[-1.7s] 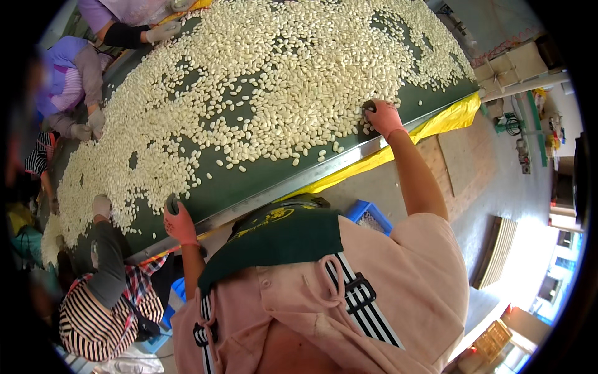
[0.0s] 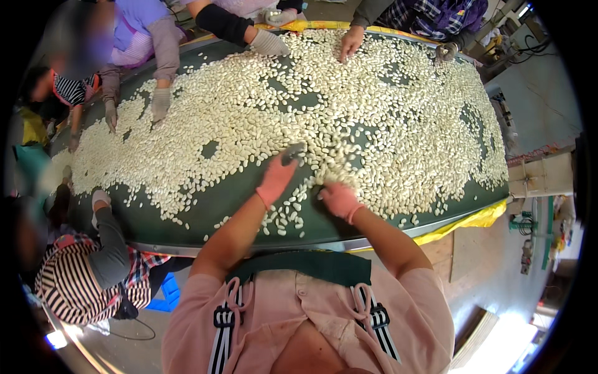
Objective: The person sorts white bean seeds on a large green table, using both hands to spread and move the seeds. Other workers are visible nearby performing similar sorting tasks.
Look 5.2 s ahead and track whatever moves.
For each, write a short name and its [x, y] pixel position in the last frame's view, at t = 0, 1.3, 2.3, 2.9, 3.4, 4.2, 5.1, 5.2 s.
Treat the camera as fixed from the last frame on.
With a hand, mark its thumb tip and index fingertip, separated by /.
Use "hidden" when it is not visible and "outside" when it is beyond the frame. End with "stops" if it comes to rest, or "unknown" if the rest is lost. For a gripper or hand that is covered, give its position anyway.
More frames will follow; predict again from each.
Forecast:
white bean seeds: [327, 126] [320, 129] [215, 133] [236, 130] [243, 137] [241, 161] [216, 173] [208, 169]
left hand: [296, 162]/[294, 151] [204, 105]/[197, 100] [180, 182]/[166, 174] [158, 126]/[150, 122] [180, 133]/[186, 127] [164, 170]/[169, 161] [150, 186]/[148, 176] [144, 191]/[140, 181]
right hand: [324, 190]/[322, 186] [369, 141]/[370, 138] [296, 164]/[292, 171] [266, 176]/[269, 170] [288, 142]/[296, 142] [305, 193]/[317, 193] [289, 193]/[286, 199] [246, 203]/[244, 204]

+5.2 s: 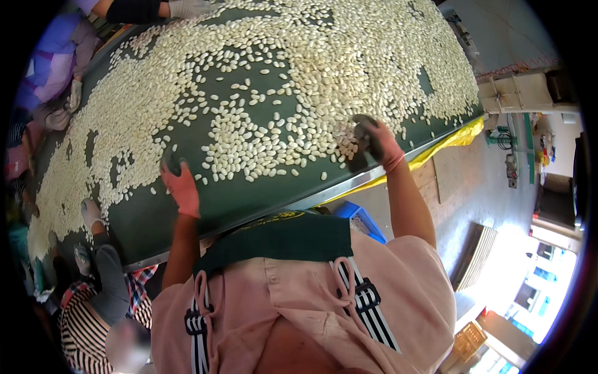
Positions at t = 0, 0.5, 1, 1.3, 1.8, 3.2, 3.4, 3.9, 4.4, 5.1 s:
white bean seeds: [304, 93] [294, 71] [300, 65] [307, 60] [217, 81] [184, 108] [171, 131] [175, 131] [170, 124] [122, 155]
left hand: [190, 160]/[176, 151] [146, 142]/[129, 140] [185, 111]/[185, 103] [131, 152]/[121, 150] [152, 130]/[152, 121] [187, 168]/[176, 140] [130, 183]/[117, 168] [96, 207]/[88, 204] [114, 175]/[111, 165] [98, 211]/[89, 207]
right hand: [357, 122]/[351, 125] [293, 116]/[292, 114] [349, 125]/[350, 122] [329, 130]/[328, 142] [246, 141]/[248, 134] [286, 117]/[297, 114] [270, 128]/[279, 123] [274, 121]/[272, 126] [269, 119]/[272, 119] [208, 137]/[207, 146]

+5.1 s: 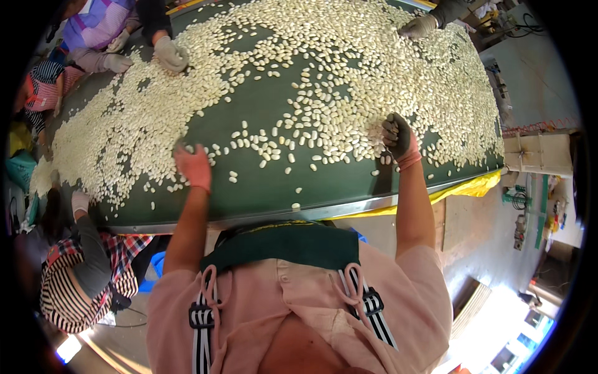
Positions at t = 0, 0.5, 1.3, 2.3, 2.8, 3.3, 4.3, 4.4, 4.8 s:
white bean seeds: [322, 89] [292, 54] [293, 94] [240, 117] [262, 109] [274, 76] stops
left hand: [199, 145]/[183, 137] [169, 92]/[159, 87] [147, 115]/[138, 107] [180, 160]/[163, 139] [215, 172]/[211, 155] [323, 295]/[335, 294] [382, 104]/[385, 101] [391, 106]/[394, 103] [384, 94]/[386, 93]
right hand: [390, 114]/[388, 121] [343, 107]/[346, 109] [338, 116]/[330, 119] [300, 213]/[292, 224] [334, 306]/[330, 304] [349, 283]/[343, 276] [350, 314]/[344, 308] [352, 315]/[344, 311] [327, 337]/[322, 336]

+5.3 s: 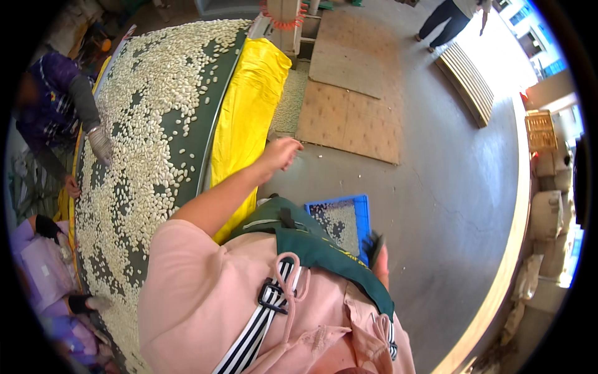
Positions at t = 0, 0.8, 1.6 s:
left hand: [295, 143]/[301, 151] [319, 165]/[323, 180] [325, 220]/[325, 216]
right hand: [383, 236]/[373, 230] [367, 264]/[364, 245] [370, 269]/[373, 264]

